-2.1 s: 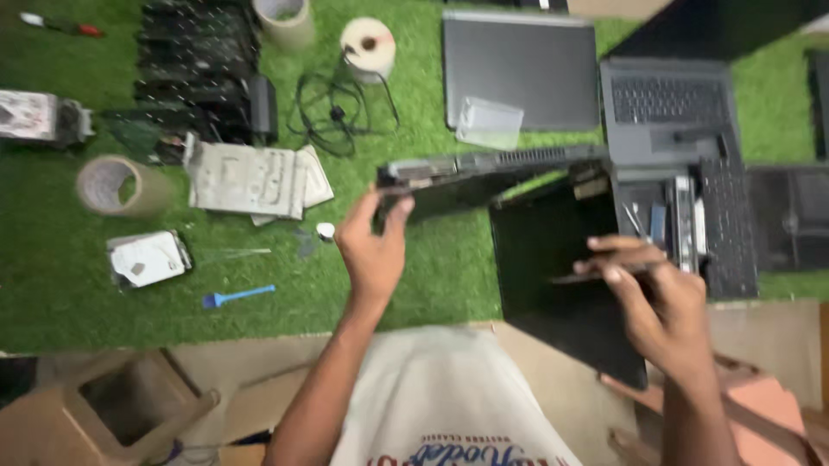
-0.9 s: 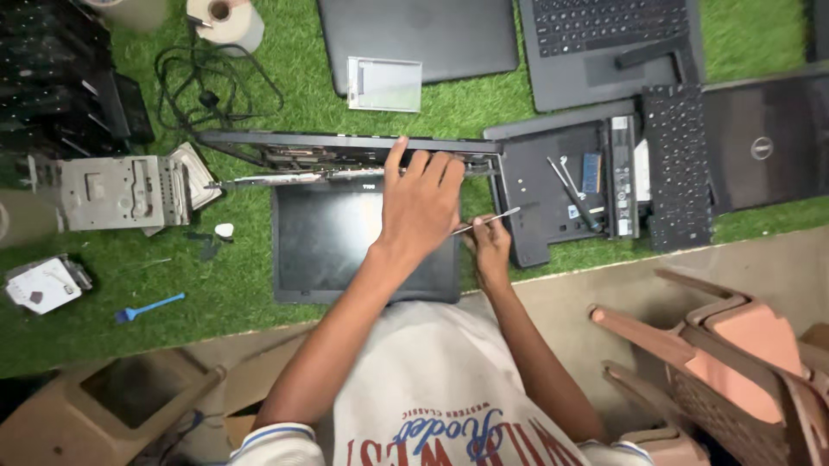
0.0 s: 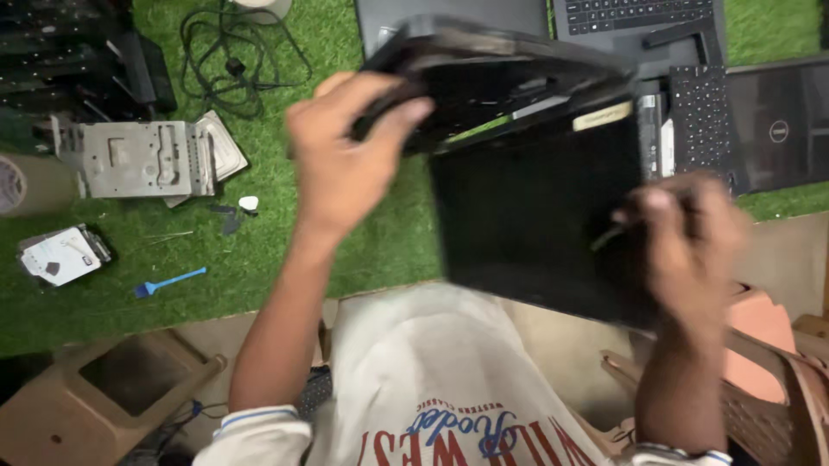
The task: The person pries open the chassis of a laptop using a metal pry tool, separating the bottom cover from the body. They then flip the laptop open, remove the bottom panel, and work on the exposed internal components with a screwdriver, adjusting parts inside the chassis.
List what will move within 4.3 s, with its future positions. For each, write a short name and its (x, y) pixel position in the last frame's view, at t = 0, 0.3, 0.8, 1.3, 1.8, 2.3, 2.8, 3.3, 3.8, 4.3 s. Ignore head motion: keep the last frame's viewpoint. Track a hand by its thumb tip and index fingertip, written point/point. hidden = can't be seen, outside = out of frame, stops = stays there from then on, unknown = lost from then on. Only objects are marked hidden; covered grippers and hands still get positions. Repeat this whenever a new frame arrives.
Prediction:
black Dell laptop without keyboard: (518, 155) (477, 178) (463, 192) (463, 194) (462, 188) (453, 192) (473, 193) (482, 198) stops
flat metal pry tool: (628, 223) (569, 263) (625, 252) (580, 206) (559, 201) (558, 111) (559, 132) (579, 166) (597, 187) (601, 187)
left hand: (409, 119)/(397, 109) (318, 172)/(313, 159) (294, 177)/(287, 173) (278, 161)/(279, 180) (279, 160)/(282, 181) (298, 179)/(276, 175) (460, 186)/(459, 134) (453, 177)/(451, 139) stops
right hand: (649, 190)/(650, 202) (537, 255)/(549, 271) (619, 238)/(618, 233) (570, 193)/(581, 190) (548, 192)/(553, 181) (528, 89)/(538, 118) (545, 118)/(544, 130) (575, 151)/(574, 158) (600, 177)/(597, 173) (592, 169)/(582, 173)

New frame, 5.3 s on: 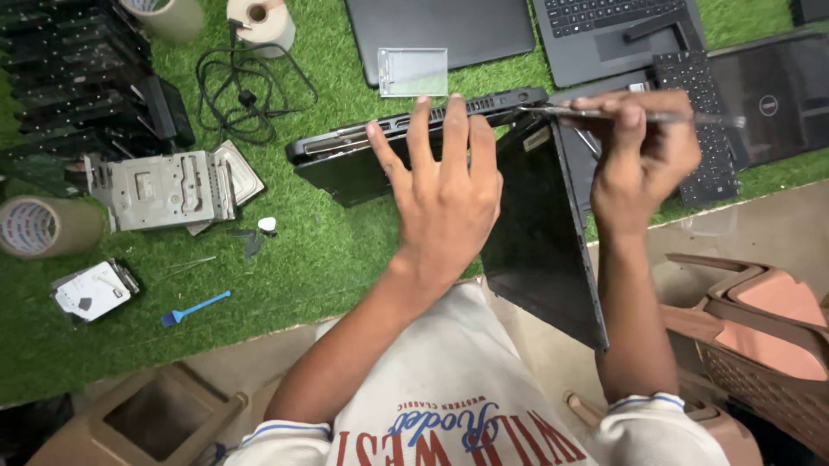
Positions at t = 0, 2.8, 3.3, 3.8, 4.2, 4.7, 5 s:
black Dell laptop without keyboard: (516, 175) hidden (466, 118) (453, 103) (405, 189) (398, 195) (405, 193)
flat metal pry tool: (631, 115) (730, 270) (563, 211) (631, 146) (500, 80) (494, 130) (503, 229)
right hand: (631, 110)/(621, 109) outside/(781, 296) (548, 211)/(563, 204) (586, 134)/(604, 145) (448, 108)/(459, 95) (461, 131)/(466, 114) (490, 228)/(496, 220)

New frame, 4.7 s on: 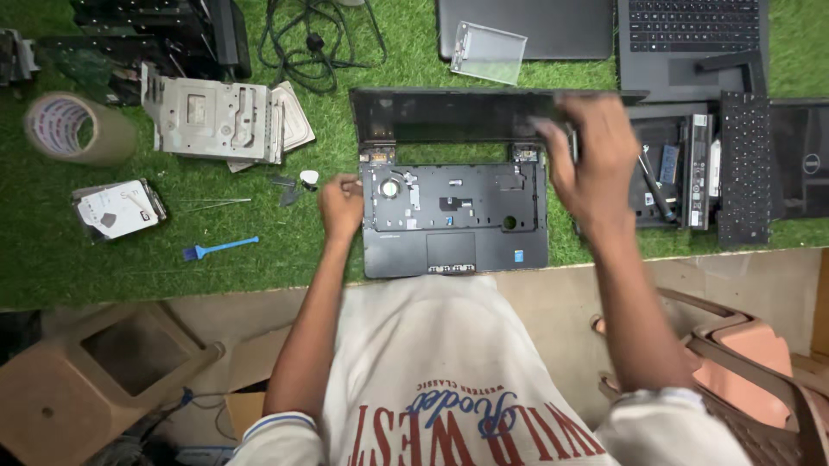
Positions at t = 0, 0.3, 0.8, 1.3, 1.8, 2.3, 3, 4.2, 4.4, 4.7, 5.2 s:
flat metal pry tool: (576, 129) (536, 229) (559, 215) (551, 219) (555, 226) (557, 222) (548, 188) stops
black and teal screwdriver: (652, 185) (652, 185) (652, 185) (652, 185) (652, 185) (652, 185) (650, 186) (662, 211) (579, 245) (536, 258) (478, 171)
left hand: (357, 177)/(354, 171) (359, 178)/(357, 173) (361, 179)/(356, 172) (382, 274)/(368, 253) (378, 255)/(365, 248) (378, 252)/(367, 252) (376, 252)/(363, 247) stops
right hand: (549, 123)/(561, 107) (528, 226)/(534, 220) (557, 216)/(562, 205) (552, 221)/(555, 217) (549, 225)/(554, 226) (556, 222)/(558, 216) (652, 202)/(665, 191) (648, 208)/(663, 207) (577, 242)/(590, 242) (536, 254)/(544, 248) (468, 162)/(475, 161)

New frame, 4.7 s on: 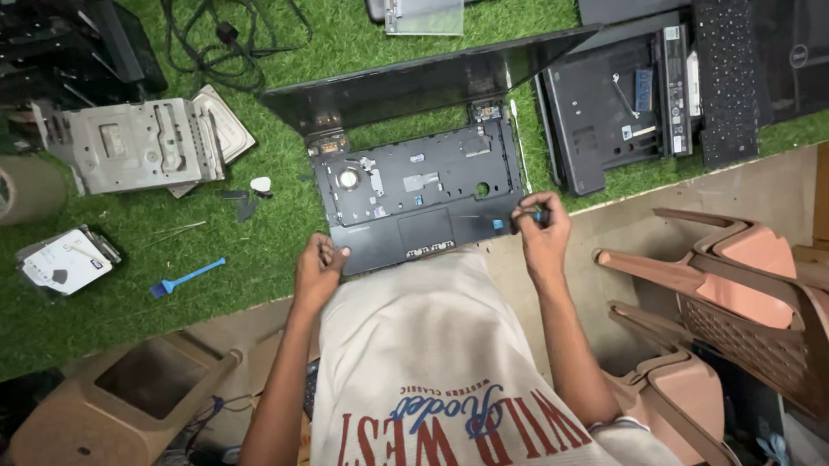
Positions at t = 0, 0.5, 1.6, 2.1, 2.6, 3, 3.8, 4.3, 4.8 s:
black Dell laptop without keyboard: (412, 150) (407, 150) (393, 149) (396, 130) (399, 114) (395, 114) (404, 116) (405, 112) (409, 113)
black and teal screwdriver: (518, 217) (438, 139) (411, 140) (402, 184) (421, 131) (391, 112) (334, 120) (335, 119) (344, 121)
left hand: (352, 244)/(337, 244) (355, 239)/(338, 238) (270, 126)/(247, 100) unknown
right hand: (519, 213)/(525, 206) (425, 132)/(433, 129) (387, 126)/(394, 122) (401, 167)/(405, 164) (406, 126)/(414, 123) (384, 104)/(391, 99) (343, 121)/(322, 100) (333, 121)/(316, 93) (327, 117)/(336, 96)

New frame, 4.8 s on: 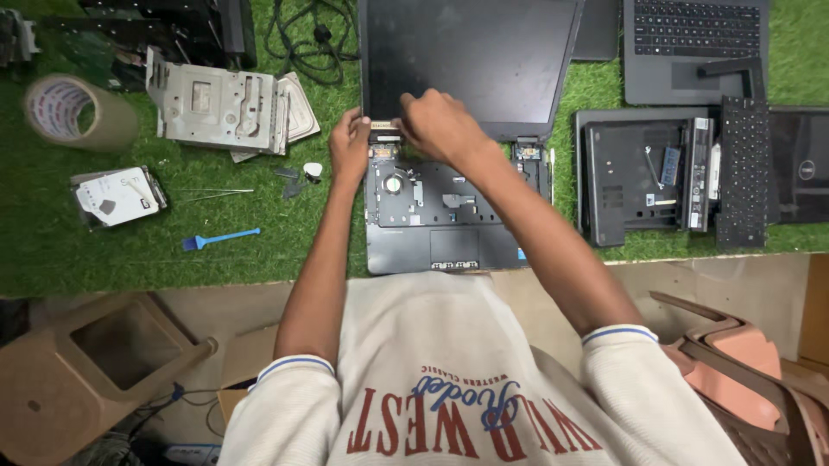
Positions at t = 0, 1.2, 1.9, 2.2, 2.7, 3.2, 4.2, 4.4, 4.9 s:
black and teal screwdriver: (407, 129) (407, 128) (423, 135) (452, 143) (466, 183) (450, 140) (434, 138) (421, 138) (405, 134)
left hand: (374, 96)/(372, 82) (364, 125)/(357, 103) (383, 152)/(382, 135) (397, 155)/(401, 136) (390, 157)/(396, 149) (386, 145)/(385, 138) (364, 165)/(363, 147) (365, 165)/(364, 147) (354, 160)/(353, 141)
right hand: (392, 123)/(405, 106) (405, 133)/(402, 114) (436, 142)/(432, 124) (457, 152)/(461, 134) (474, 192)/(481, 179) (453, 141)/(463, 131) (436, 138)/(443, 125) (415, 134)/(431, 123) (400, 132)/(398, 107)

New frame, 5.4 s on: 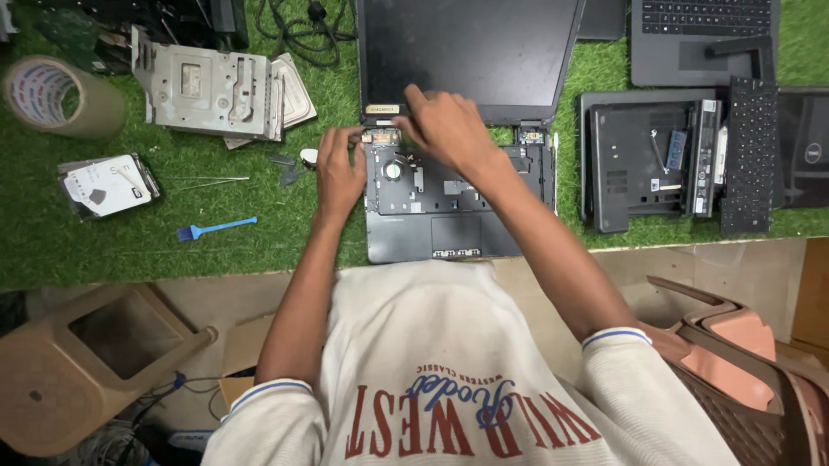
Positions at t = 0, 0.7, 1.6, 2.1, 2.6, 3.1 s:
black and teal screwdriver: (404, 126) (470, 132) (633, 212) (667, 215) (715, 185) (629, 208)
left hand: (361, 141)/(360, 123) (385, 140)/(384, 126) (535, 169)/(542, 151) (590, 167)/(594, 161) (613, 140)/(624, 132) (358, 229)/(353, 220)
right hand: (404, 121)/(416, 101) (477, 141)/(485, 126) (612, 231)/(631, 230) (627, 246)/(644, 246) (651, 210)/(663, 214) (587, 221)/(591, 220)

